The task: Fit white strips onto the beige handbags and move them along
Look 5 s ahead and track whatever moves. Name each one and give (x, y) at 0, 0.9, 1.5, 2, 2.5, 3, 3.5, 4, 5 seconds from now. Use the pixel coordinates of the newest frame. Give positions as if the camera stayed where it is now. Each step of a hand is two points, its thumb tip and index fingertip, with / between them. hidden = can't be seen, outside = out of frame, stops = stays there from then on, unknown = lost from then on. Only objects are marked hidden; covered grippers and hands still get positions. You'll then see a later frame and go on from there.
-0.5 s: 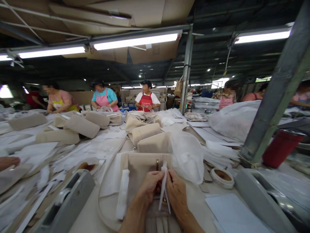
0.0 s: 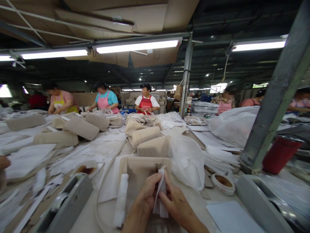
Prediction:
white foam strip: (160, 190) (165, 190) (166, 188) (166, 189) (165, 188) (167, 190) (166, 183) (166, 187) (166, 184)
left hand: (164, 175)/(163, 179) (167, 175)/(167, 180) (168, 178)/(170, 180) (168, 178)/(170, 181) (168, 178)/(169, 180) (170, 175)/(168, 183) (170, 174)/(169, 184) (168, 174)/(164, 168) (168, 178)/(166, 170)
right hand: (162, 193)/(161, 174) (165, 168)/(167, 177) (273, 190)/(283, 204) (303, 225)/outside outside (176, 185)/(181, 190) (169, 176)/(172, 179) (172, 177)/(171, 177) (164, 179)/(166, 177)

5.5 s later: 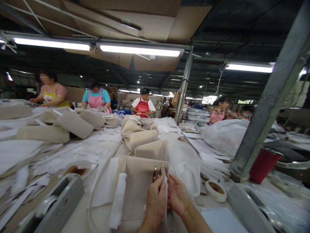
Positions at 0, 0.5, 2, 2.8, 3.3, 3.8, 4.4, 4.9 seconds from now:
white foam strip: (165, 193) (165, 194) (168, 200) (161, 196) (162, 195) (162, 197) (165, 199) (167, 203)
left hand: (168, 181)/(166, 175) (172, 181)/(174, 184) (173, 196)/(174, 201) (168, 192)/(164, 200) (167, 191)/(163, 199) (166, 191)/(163, 198) (171, 213)/(168, 198) (176, 209)/(168, 213)
right hand: (166, 174)/(158, 177) (169, 168)/(161, 179) (166, 197)/(164, 183) (161, 213)/(161, 184) (163, 202)/(158, 185) (162, 214)/(158, 184) (166, 212)/(162, 181) (166, 201)/(162, 185)

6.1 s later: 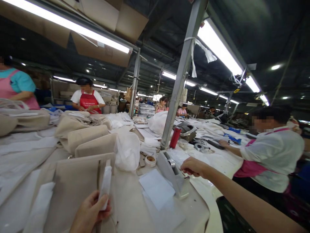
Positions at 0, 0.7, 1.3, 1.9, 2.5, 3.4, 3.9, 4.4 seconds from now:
white foam strip: (105, 186) (108, 187) (111, 186) (110, 188) (107, 185) (111, 184) (110, 183) (108, 183)
left hand: (114, 194)/(105, 199) (107, 200)/(105, 201) (108, 201)/(106, 202) (105, 201)/(108, 197) (102, 191)/(107, 186) (108, 206)/(92, 184) (111, 196)/(91, 187) (112, 199)/(94, 186)
right hand: (183, 170)/(186, 173) (113, 206)/(117, 213) (108, 199)/(111, 204) (113, 201)/(109, 204) (98, 193)/(99, 194) (111, 174)/(98, 180) (100, 197)/(99, 183) (105, 203)/(97, 185)

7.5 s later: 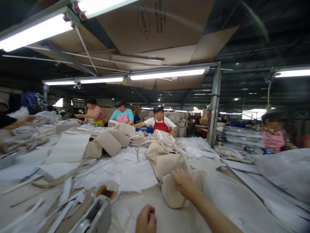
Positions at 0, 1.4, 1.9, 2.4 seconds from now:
beige handbag: (182, 189) (189, 199) (188, 220) outside
beige handbag: (170, 164) (170, 164) (174, 171) (177, 179)
left hand: (153, 216)/(155, 216) (126, 171)/(126, 170) unknown
right hand: (182, 184)/(173, 176) (182, 192)/(177, 193) unknown

